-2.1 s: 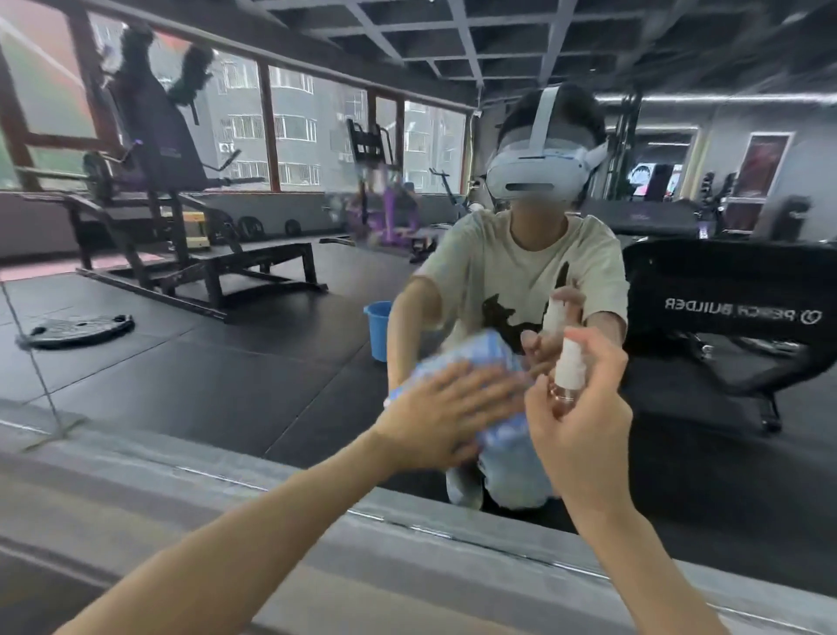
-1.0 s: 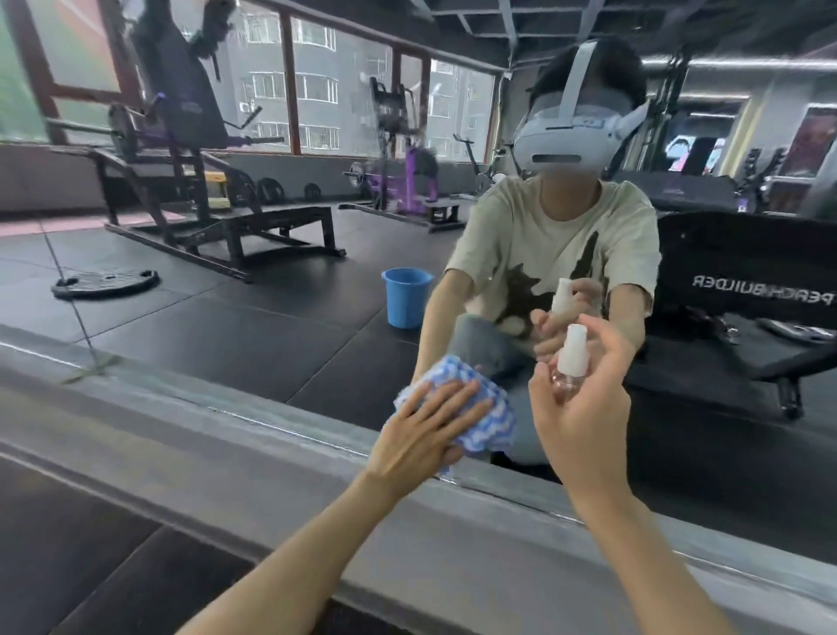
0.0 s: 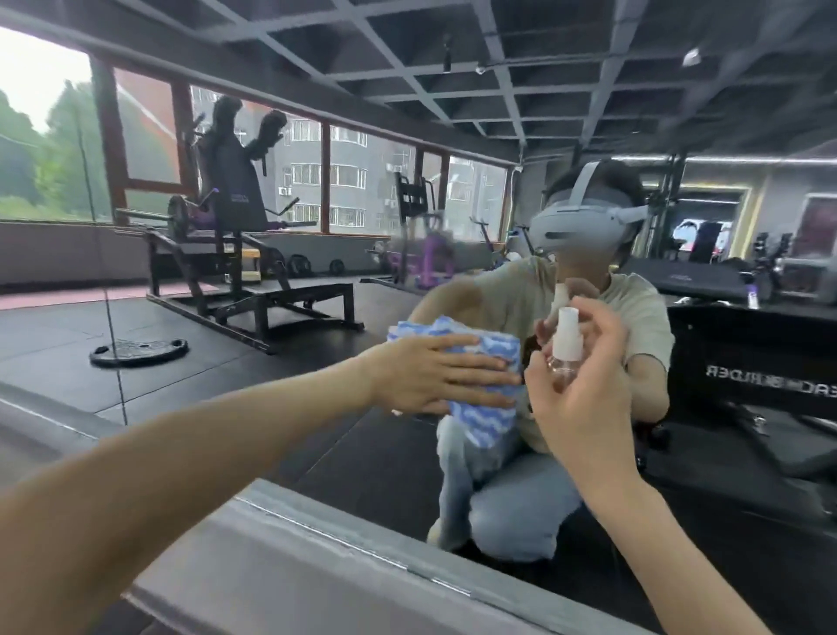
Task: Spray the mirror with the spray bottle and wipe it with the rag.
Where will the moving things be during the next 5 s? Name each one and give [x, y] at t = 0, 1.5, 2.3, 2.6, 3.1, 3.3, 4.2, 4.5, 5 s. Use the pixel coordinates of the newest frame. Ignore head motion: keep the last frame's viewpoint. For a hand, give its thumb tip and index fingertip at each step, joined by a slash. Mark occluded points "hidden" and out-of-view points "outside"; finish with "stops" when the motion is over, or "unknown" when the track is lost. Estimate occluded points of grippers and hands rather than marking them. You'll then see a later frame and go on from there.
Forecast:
blue and white striped rag: [467, 373] outside outside outside outside outside hidden hidden hidden
small clear spray bottle: [564, 364] outside hidden hidden hidden hidden hidden hidden hidden
left hand: [468, 402]/[510, 381] outside unknown
right hand: [534, 352]/[572, 297] outside unknown

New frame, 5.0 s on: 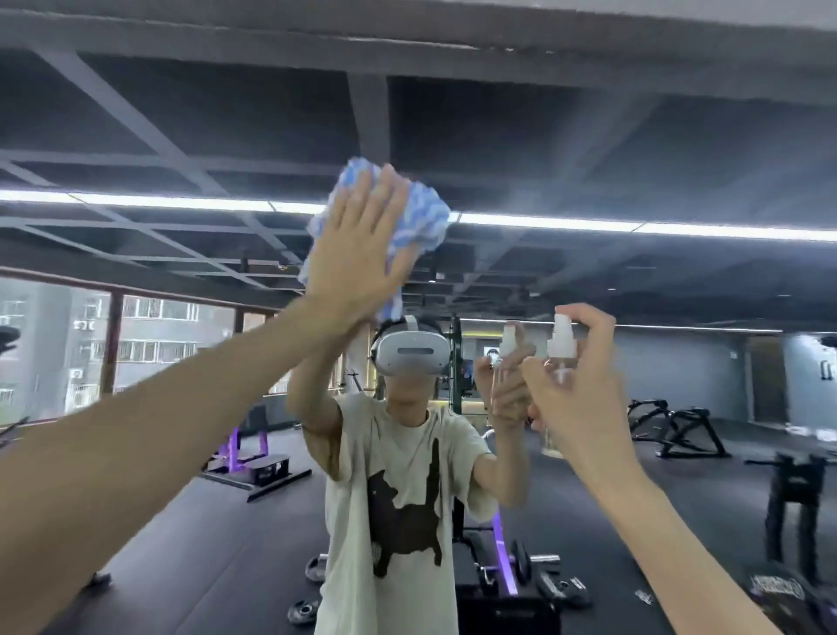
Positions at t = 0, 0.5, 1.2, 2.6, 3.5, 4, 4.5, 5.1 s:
blue and white striped rag: [378, 229] [367, 403] [340, 507] outside outside outside outside outside
small clear spray bottle: [560, 371] [543, 603] outside outside outside outside outside outside
left hand: [412, 236]/[394, 182] [392, 413]/[377, 355] [375, 512]/[336, 451] outside outside outside outside outside
right hand: [528, 359]/[552, 311] [517, 592]/[524, 541] outside outside outside outside outside outside

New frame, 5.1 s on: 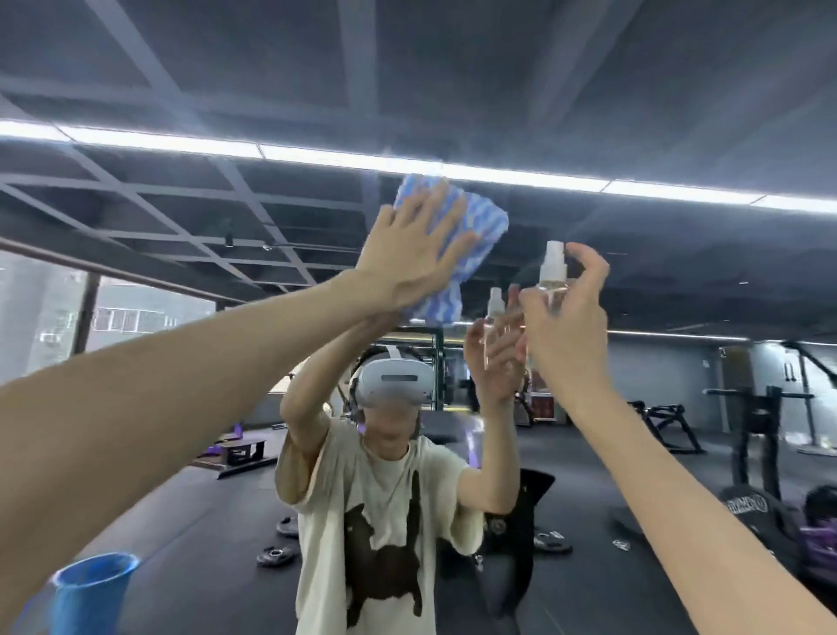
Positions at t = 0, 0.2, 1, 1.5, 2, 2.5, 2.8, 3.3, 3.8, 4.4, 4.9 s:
blue and white striped rag: [445, 242] [420, 269] [514, 188] [441, 107] [266, 138] [238, 68] [383, 141] [474, 168] [488, 188] [338, 124] [186, 258]
small clear spray bottle: [549, 299] [475, 254] [325, 188] [238, 138] [160, 167] [133, 142] [169, 199] [245, 232] [229, 263] [127, 232] [69, 198]
left hand: [459, 232]/[455, 188] [454, 169]/[479, 231] [343, 119]/[352, 166] [257, 71]/[266, 119] [171, 101]/[181, 144] [151, 78]/[162, 126] [184, 131]/[196, 171] [259, 163]/[268, 206] [256, 205]/[257, 248] [150, 200]/[149, 208] [100, 169]/[98, 203]
right hand: [528, 286]/[558, 243] [457, 233]/[481, 210] [465, 181]/[482, 143] [399, 89]/[429, 65] [242, 157]/[216, 110] [208, 113]/[177, 72] [337, 179]/[331, 151] [450, 162]/[445, 139] [451, 176]/[459, 147] [302, 120]/[283, 84] [158, 301]/[120, 266]

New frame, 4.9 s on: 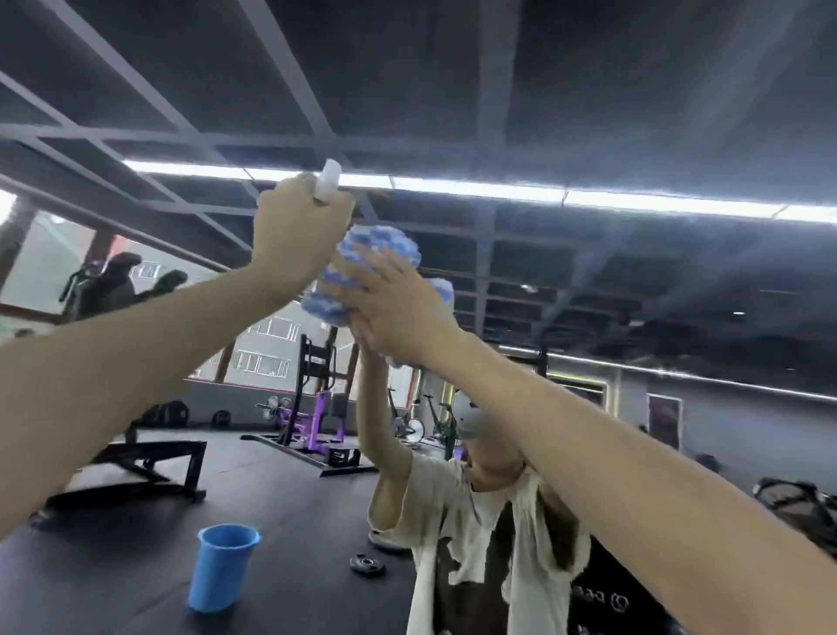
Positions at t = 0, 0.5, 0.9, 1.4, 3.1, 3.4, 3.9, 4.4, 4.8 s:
blue and white striped rag: [374, 275] [506, 386] [594, 446] [705, 347] [498, 172] [728, 177] [738, 198] [459, 153] [470, 260]
small clear spray bottle: [314, 220] [378, 304] [434, 371] [487, 323] [435, 221] [434, 248] [403, 268] [304, 258] [309, 314]
left hand: [342, 196]/[330, 224] [399, 315]/[386, 269] [465, 383]/[449, 331] [520, 322]/[505, 285] [456, 216]/[466, 169] [456, 242]/[469, 199] [420, 260]/[428, 215] [322, 247]/[323, 210] [336, 310]/[338, 269]
right hand: [350, 312]/[324, 279] [487, 418]/[460, 371] [565, 475]/[543, 415] [685, 367]/[674, 309] [478, 177]/[461, 138] [711, 168]/[739, 127] [682, 198]/[726, 142] [434, 182]/[425, 132] [449, 272]/[430, 229]

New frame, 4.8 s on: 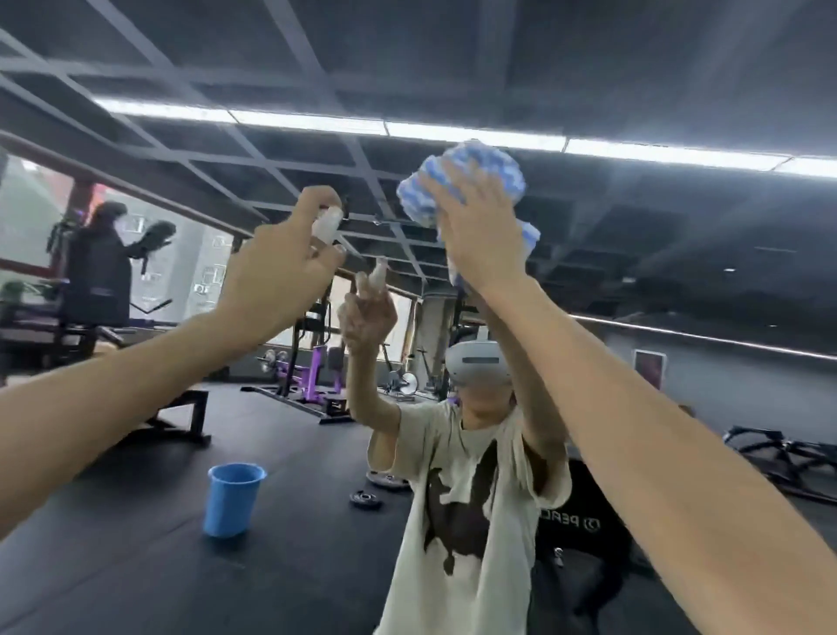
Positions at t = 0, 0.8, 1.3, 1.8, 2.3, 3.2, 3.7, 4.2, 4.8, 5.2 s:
blue and white striped rag: [467, 199] [465, 396] [420, 341] [299, 353] [305, 322] outside [345, 577] [375, 559] [282, 446] [259, 569]
small clear spray bottle: [315, 246] [318, 519] [294, 534] [168, 514] [126, 522] [183, 612] [219, 596] [282, 524] [199, 448] [200, 454]
left hand: [341, 242]/[342, 202] [321, 520]/[343, 474] [318, 549]/[314, 484] [199, 519]/[184, 462] [152, 517]/[158, 462] [209, 606]/[219, 541] [248, 574]/[256, 513] [321, 514]/[313, 456] [230, 429]/[237, 387] [225, 438]/[235, 398]
right hand: [447, 211]/[428, 168] [461, 417]/[426, 375] [406, 367]/[382, 317] [293, 371]/[243, 342] [295, 339]/[250, 299] outside [344, 590]/[312, 565] [382, 571]/[330, 552] [283, 473]/[248, 461] [261, 608]/[228, 594]

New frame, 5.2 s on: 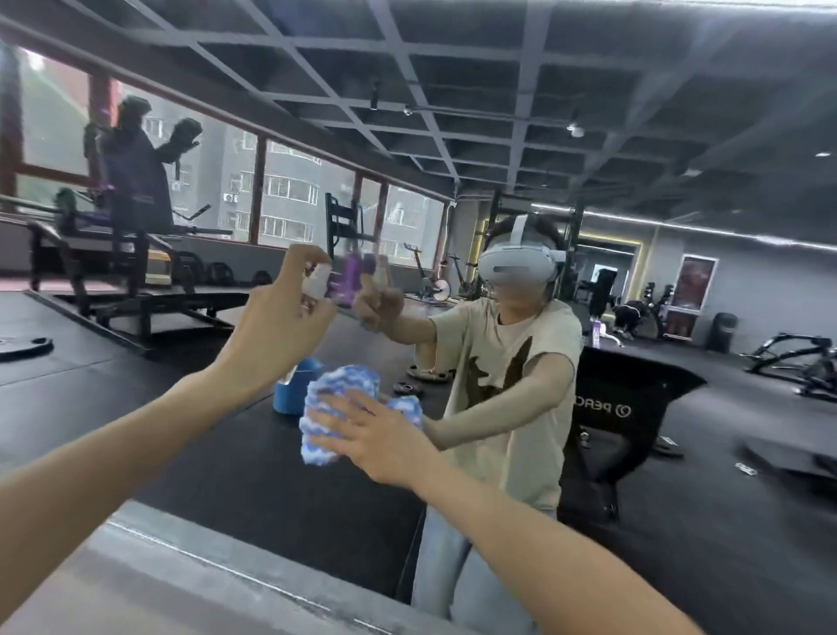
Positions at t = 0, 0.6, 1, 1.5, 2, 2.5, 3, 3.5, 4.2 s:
blue and white striped rag: [351, 414] [623, 247] [682, 324] [832, 252] [794, 294] [677, 391] [556, 573] [479, 574] [412, 523]
small clear spray bottle: [307, 308] [486, 237] [584, 194] [593, 257] [564, 331] [520, 423] [513, 445] [461, 407] [375, 332]
left hand: [326, 295]/[330, 259] [514, 222]/[521, 181] [614, 186]/[636, 136] [632, 245]/[636, 202] [592, 331]/[608, 290] [541, 420]/[547, 376] [532, 445]/[541, 403] [480, 402]/[488, 372] [387, 326]/[394, 285]
right hand: [358, 440]/[328, 430] [615, 281]/[591, 233] [669, 350]/[638, 315] [784, 262]/[823, 195] [745, 313]/[761, 254] [656, 408]/[629, 371] [534, 620]/[500, 610] [491, 611]/[449, 587] [419, 552]/[393, 539]

